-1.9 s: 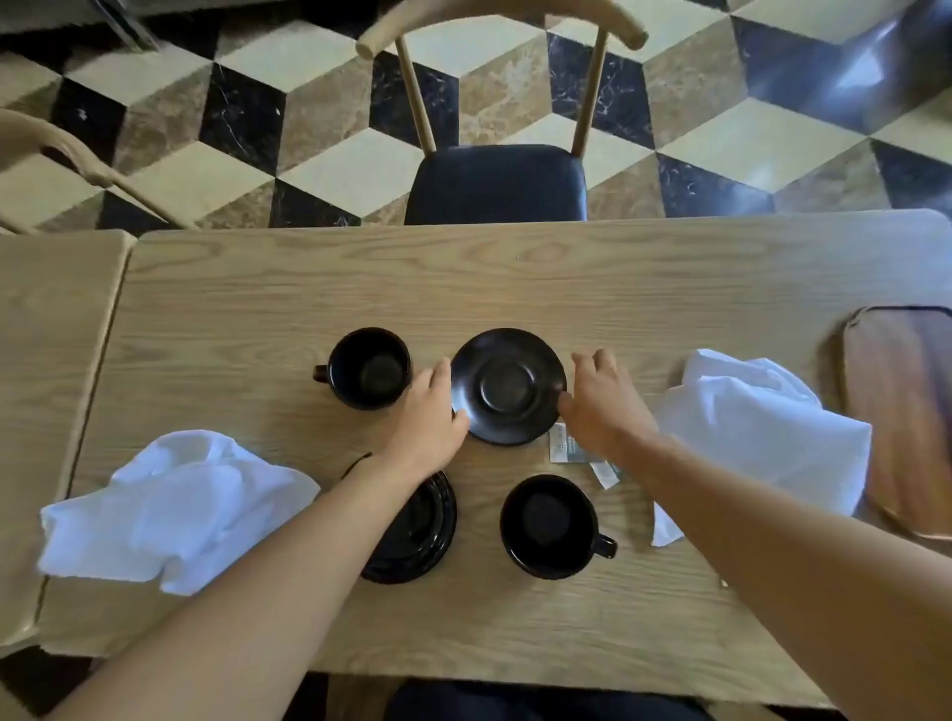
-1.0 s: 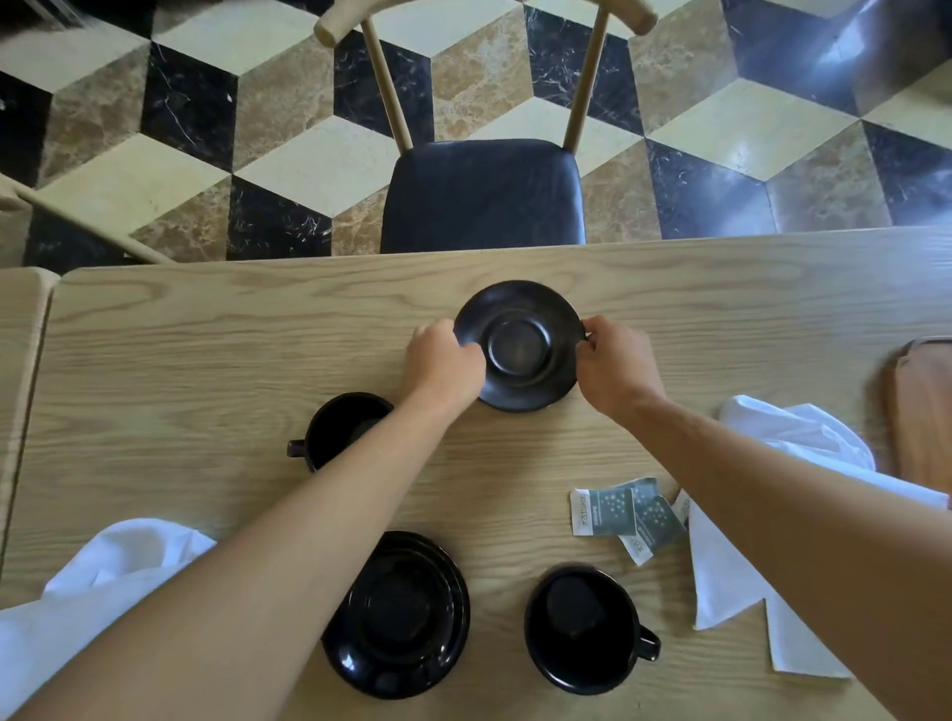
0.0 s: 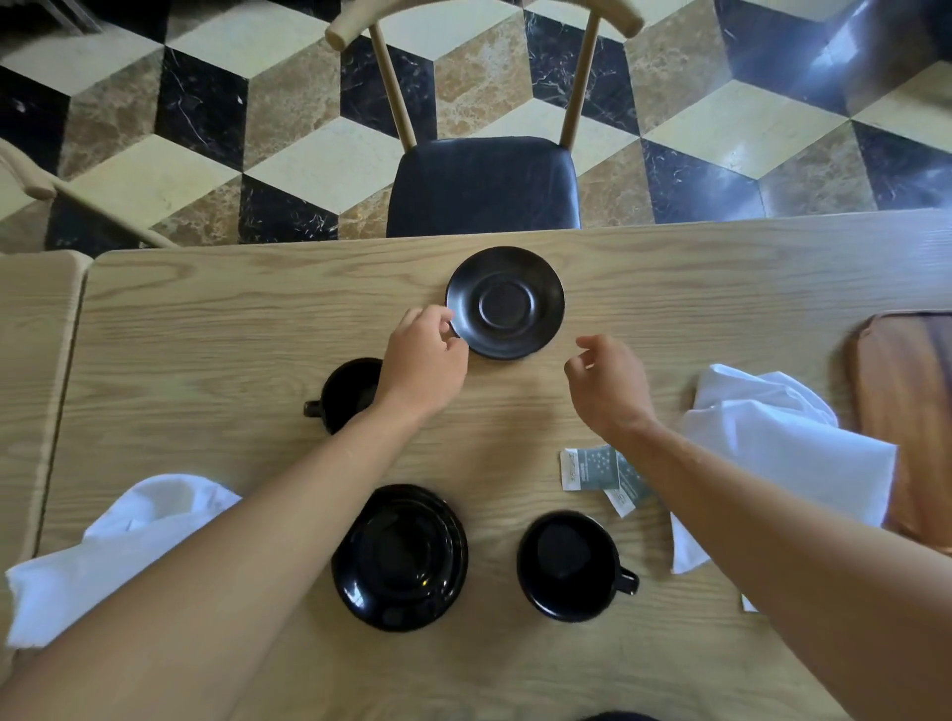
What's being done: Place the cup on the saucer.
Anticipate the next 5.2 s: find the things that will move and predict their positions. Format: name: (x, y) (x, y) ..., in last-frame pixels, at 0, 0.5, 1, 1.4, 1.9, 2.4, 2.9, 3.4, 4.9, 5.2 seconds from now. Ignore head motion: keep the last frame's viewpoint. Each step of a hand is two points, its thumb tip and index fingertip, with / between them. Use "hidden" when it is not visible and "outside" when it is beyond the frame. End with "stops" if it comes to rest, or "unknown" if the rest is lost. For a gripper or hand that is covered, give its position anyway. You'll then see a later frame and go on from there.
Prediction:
glossy black saucer: (399, 557) (399, 557) (403, 552) (417, 581) (484, 635) (509, 624) (523, 625) stops
black cup: (568, 565) (568, 565) (568, 565) (568, 565) (568, 565) (568, 565) (568, 565) (587, 547) (517, 637) (523, 632)
left hand: (451, 343)/(457, 321) (423, 499)/(432, 483) (347, 574)/(350, 522) (362, 583)/(373, 555) (415, 635)/(425, 619) (444, 628)/(445, 608) (496, 538)/(501, 517) (531, 539)/(569, 527) (468, 630)/(475, 601) (475, 627)/(483, 597)
right hand: (580, 362)/(577, 348) (510, 489)/(493, 475) (446, 595)/(465, 562) (470, 618)/(483, 577) (559, 669)/(545, 617) (584, 653)/(573, 594) (673, 568)/(664, 540) (644, 535)/(611, 528) (573, 611)/(560, 590) (580, 611)/(564, 590)

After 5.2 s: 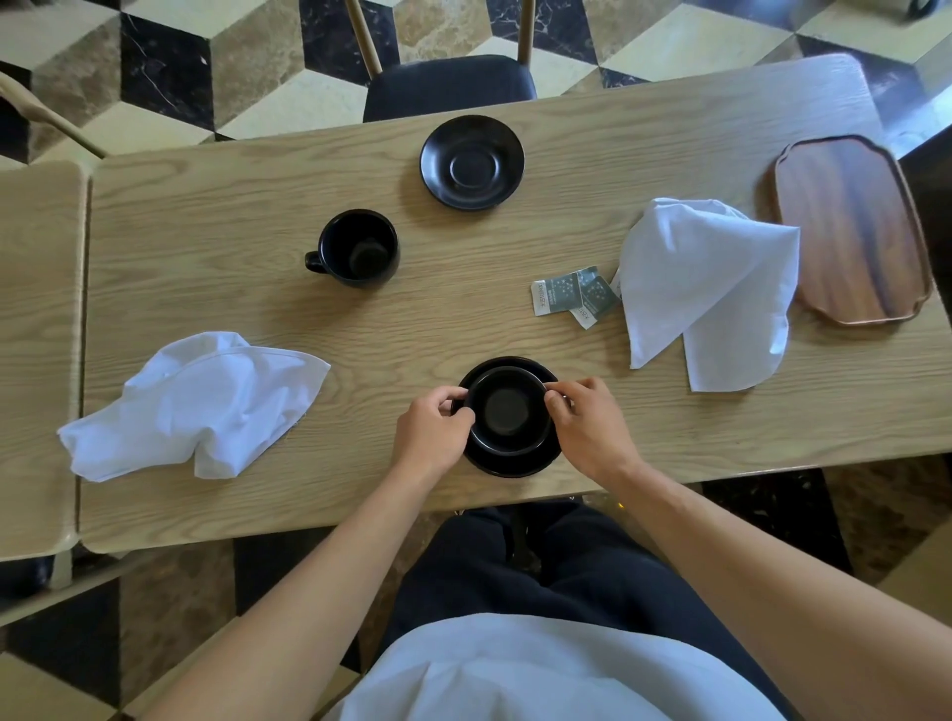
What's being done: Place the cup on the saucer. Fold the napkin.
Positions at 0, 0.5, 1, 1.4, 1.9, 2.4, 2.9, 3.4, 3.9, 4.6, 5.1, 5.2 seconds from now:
black cup: (359, 248) (359, 248) (359, 248) (359, 248) (370, 231) (465, 137) stops
white cloth napkin: (199, 406) (199, 406) (199, 406) (199, 406) (199, 406) (199, 406) (199, 406) (199, 406) (199, 406) (200, 410) (229, 406) (226, 408)
left hand: (468, 409)/(472, 390) (471, 407)/(470, 394) (360, 326)/(346, 308) (323, 270)/(316, 247) (332, 254)/(338, 225) (427, 159)/(429, 130) (431, 163)/(430, 136) (421, 172)/(413, 137) (345, 276)/(336, 264) (112, 406)/(124, 373) (122, 436)/(141, 392) (110, 439)/(125, 411)
right hand: (553, 390)/(540, 386) (553, 392)/(544, 386) (460, 299)/(461, 289) (405, 258)/(409, 240) (411, 237)/(392, 222) (510, 144)/(489, 134) (509, 143)/(493, 139) (510, 161)/(505, 183) (405, 248)/(399, 253) (261, 369)/(263, 342) (317, 387)/(319, 374) (320, 384)/(320, 377)

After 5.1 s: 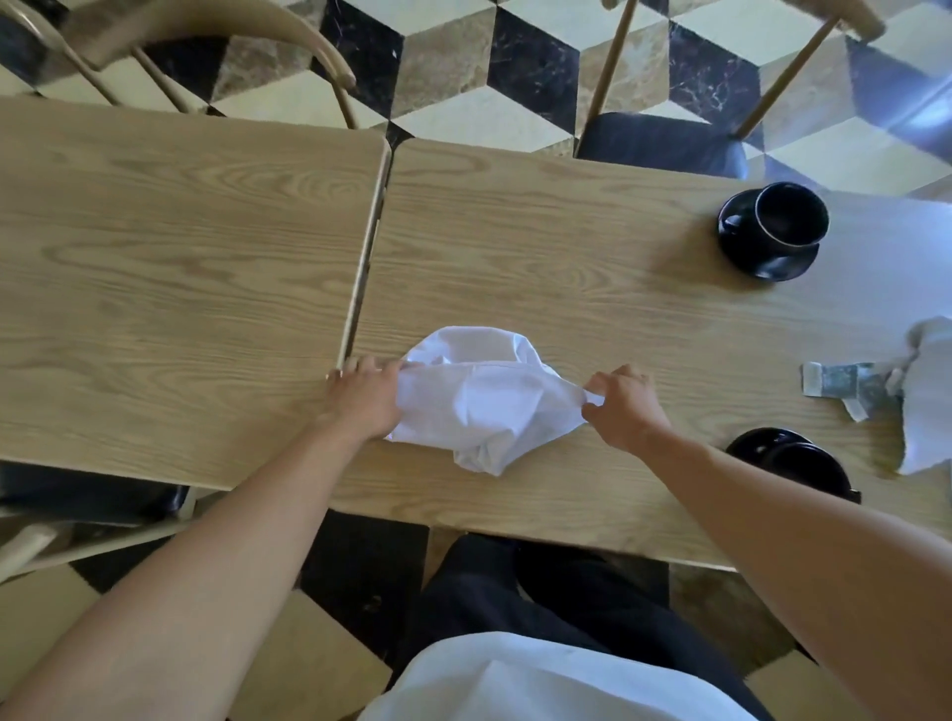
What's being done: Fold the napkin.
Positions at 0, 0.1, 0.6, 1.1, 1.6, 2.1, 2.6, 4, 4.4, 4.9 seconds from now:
white cloth napkin: (479, 398) (478, 400) (509, 326) outside (569, 207) (528, 397) (527, 365) (527, 356) stops
left hand: (387, 402)/(402, 363) (375, 401)/(384, 377) (331, 271)/(333, 280) outside (325, 179)/(335, 202) (356, 394)/(362, 403) (370, 311)/(376, 321) (383, 291)/(379, 301) (388, 299)/(373, 294) (429, 390)/(409, 345)
right hand: (590, 407)/(585, 393) (596, 405)/(589, 398) (673, 247)/(676, 271) outside (802, 193)/(780, 213) (707, 415)/(700, 434) (679, 326)/(676, 339) (668, 295)/(669, 304) (671, 297)/(680, 299) (405, 383)/(410, 345)

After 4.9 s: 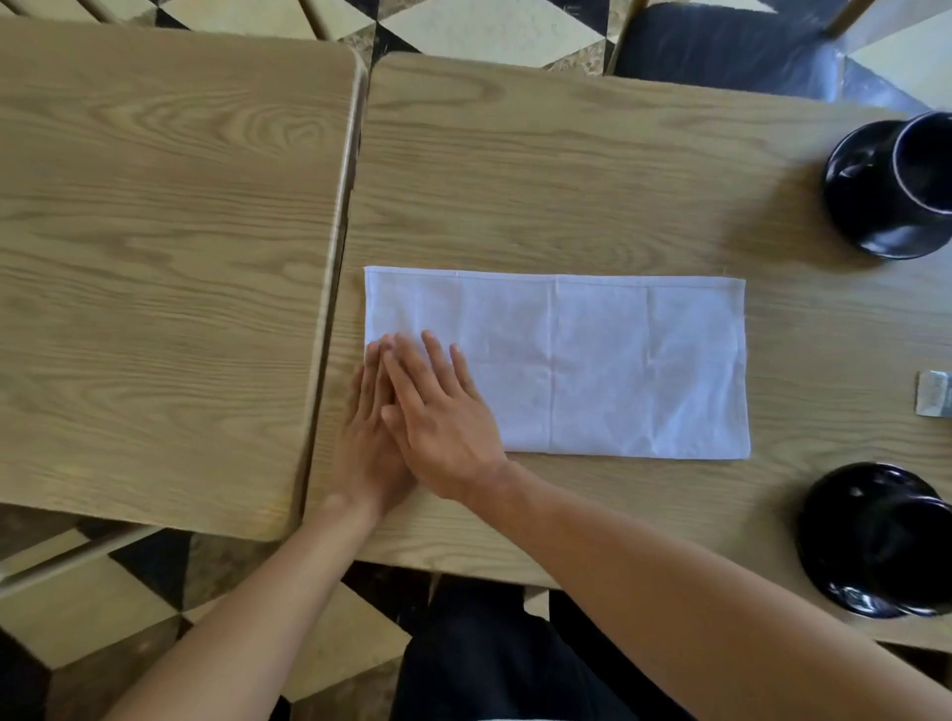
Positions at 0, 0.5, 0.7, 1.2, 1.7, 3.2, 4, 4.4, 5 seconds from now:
white cloth napkin: (553, 364) (553, 364) (553, 364) (553, 364) (553, 364) (626, 372) hidden (579, 282) (553, 340)
left hand: (426, 410)/(399, 353) (447, 423)/(389, 356) (461, 439)/(391, 356) (520, 391)/(486, 316) (540, 377)/(514, 300) (721, 190)/(726, 196) unknown
right hand: (394, 407)/(400, 354) (571, 406)/(591, 351) (658, 403)/(698, 349) (624, 348)/(651, 295) (650, 339)/(678, 287) (816, 389)/(830, 371) unknown

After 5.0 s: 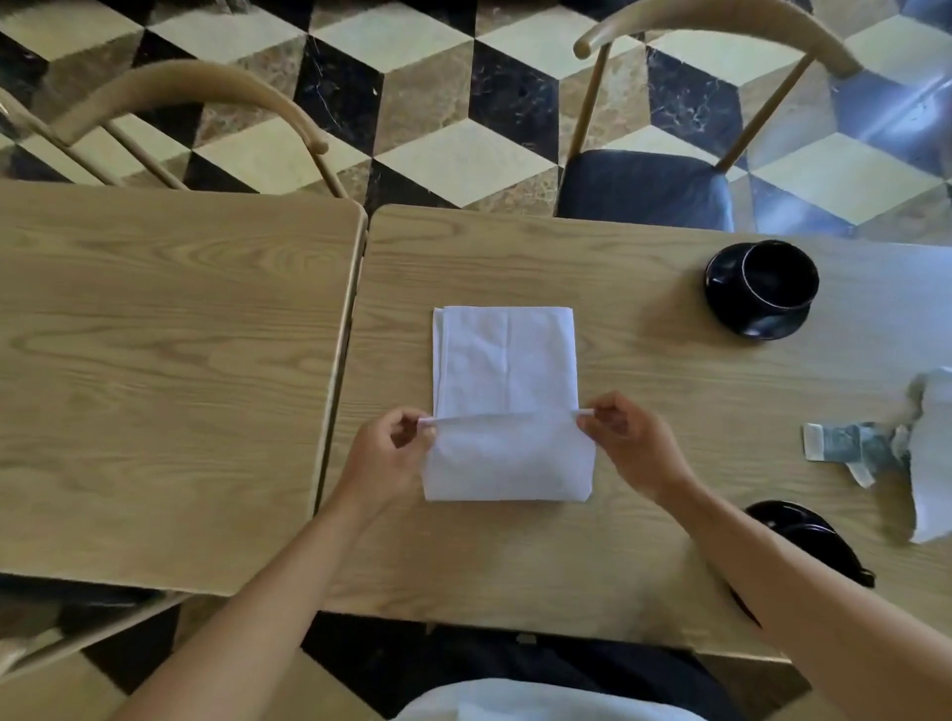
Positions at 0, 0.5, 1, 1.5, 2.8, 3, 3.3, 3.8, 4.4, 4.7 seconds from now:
white cloth napkin: (507, 409) (508, 374) (506, 372) (503, 378) (503, 378) (503, 378) (503, 377) (504, 403) (508, 389) (509, 391)
left hand: (435, 420)/(437, 422) (445, 312)/(445, 319) (451, 320)/(429, 298) (502, 411)/(478, 357) (437, 457)/(441, 437) (437, 455)/(440, 439) (433, 441)/(434, 438) (442, 435)/(437, 437) (448, 345)/(432, 357) (450, 347)/(426, 359)
right hand: (578, 412)/(581, 408) (571, 311)/(570, 310) (560, 320)/(567, 301) (515, 368)/(524, 326) (576, 444)/(580, 426) (572, 454)/(568, 432) (582, 453)/(576, 442) (585, 447)/(575, 435) (576, 360)/(582, 372) (576, 361)/(583, 370)

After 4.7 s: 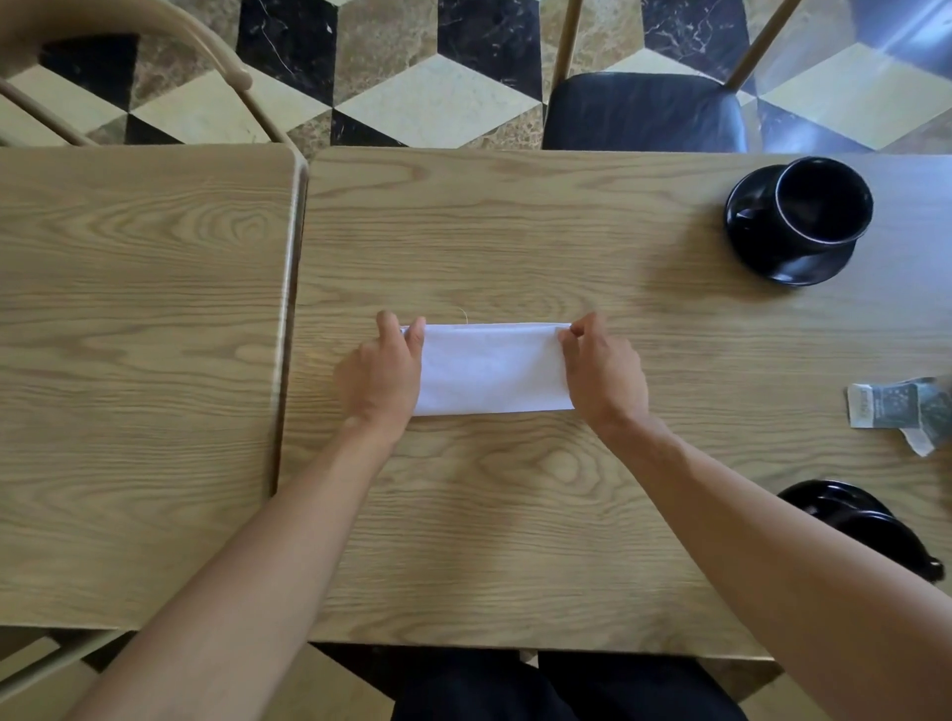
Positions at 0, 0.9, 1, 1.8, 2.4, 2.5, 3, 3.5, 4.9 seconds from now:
white cloth napkin: (492, 369) (483, 370) (483, 370) (487, 378) (480, 448) (485, 475) (491, 515) (488, 503) (493, 490)
left hand: (416, 321)/(389, 337) (476, 386)/(451, 329) (482, 391)/(452, 327) (475, 419)/(481, 373) (466, 428)/(478, 423) (467, 451)/(483, 445) (426, 565)/(472, 527) (432, 549)/(452, 519) (453, 523)/(457, 482)
right hand: (572, 328)/(580, 338) (489, 381)/(496, 327) (493, 379)/(499, 326) (542, 374)/(539, 330) (531, 361)/(505, 411) (505, 429)/(491, 456) (571, 519)/(527, 491) (551, 532)/(516, 501) (537, 503)/(518, 458)

